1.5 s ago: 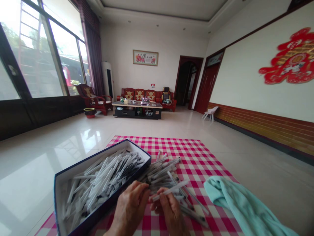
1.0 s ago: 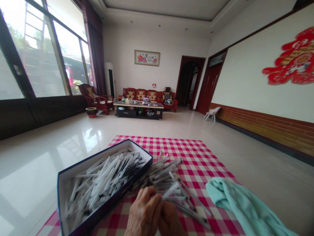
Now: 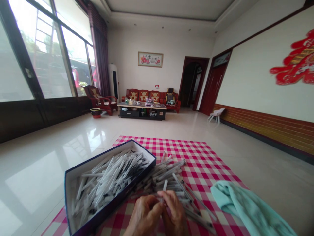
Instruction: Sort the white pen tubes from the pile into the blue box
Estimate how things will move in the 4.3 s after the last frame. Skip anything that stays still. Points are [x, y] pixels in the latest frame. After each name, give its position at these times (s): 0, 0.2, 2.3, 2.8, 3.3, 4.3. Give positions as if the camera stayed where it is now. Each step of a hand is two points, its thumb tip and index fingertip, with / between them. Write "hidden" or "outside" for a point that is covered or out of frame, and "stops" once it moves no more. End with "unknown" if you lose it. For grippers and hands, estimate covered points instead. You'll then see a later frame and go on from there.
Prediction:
white translucent pen tube: [164, 190] [173, 205] [182, 188] hidden hidden hidden
left hand: [161, 202]/[160, 217] [158, 198]/[161, 198] [173, 210]/[176, 235] unknown
right hand: [162, 203]/[158, 195] [165, 199]/[161, 194] [182, 181]/[182, 193] [199, 178]/[194, 193] unknown

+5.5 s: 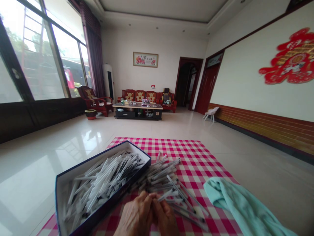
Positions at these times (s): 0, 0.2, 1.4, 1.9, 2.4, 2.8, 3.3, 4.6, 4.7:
white translucent pen tube: [164, 196] [165, 197] [169, 206] [170, 197] [170, 198] [170, 198] [170, 199] [157, 194] [157, 194]
left hand: [148, 204]/[152, 207] [148, 204]/[155, 201] [150, 190]/[150, 197] [152, 200]/[152, 206] [151, 197]/[151, 203] [149, 194]/[148, 206] [149, 192]/[145, 210] [148, 188]/[149, 184] [149, 187]/[149, 183]
right hand: [155, 198]/[150, 195] [156, 198]/[152, 196] [157, 199]/[155, 192] unknown

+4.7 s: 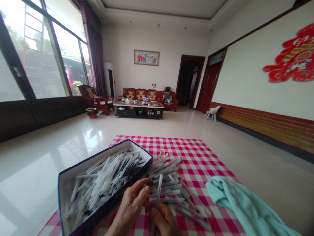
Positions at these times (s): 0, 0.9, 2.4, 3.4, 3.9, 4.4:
white translucent pen tube: [159, 193] [171, 195] [147, 196] [167, 196] stops
left hand: [151, 186]/[151, 182] [151, 190]/[149, 201] [148, 182]/[150, 188] [153, 200]/[155, 208] [152, 193]/[152, 208] [152, 203]/[154, 203]
right hand: [154, 205]/[148, 209] [164, 192]/[160, 191] [154, 204]/[149, 228] [162, 192]/[161, 197] [163, 191]/[160, 199] [164, 191]/[163, 203]

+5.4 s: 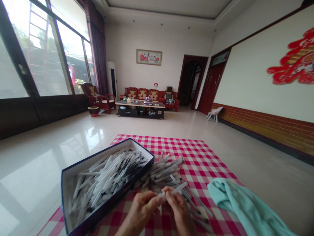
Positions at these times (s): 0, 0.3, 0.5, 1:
white translucent pen tube: [173, 192] [171, 193] [158, 175] hidden
left hand: [162, 194]/[162, 208] [161, 200]/[162, 213] [143, 185]/[144, 193] [105, 169]/[102, 166]
right hand: [168, 191]/[163, 193] [163, 196]/[159, 192] [164, 195]/[158, 191] [162, 197]/[156, 200]

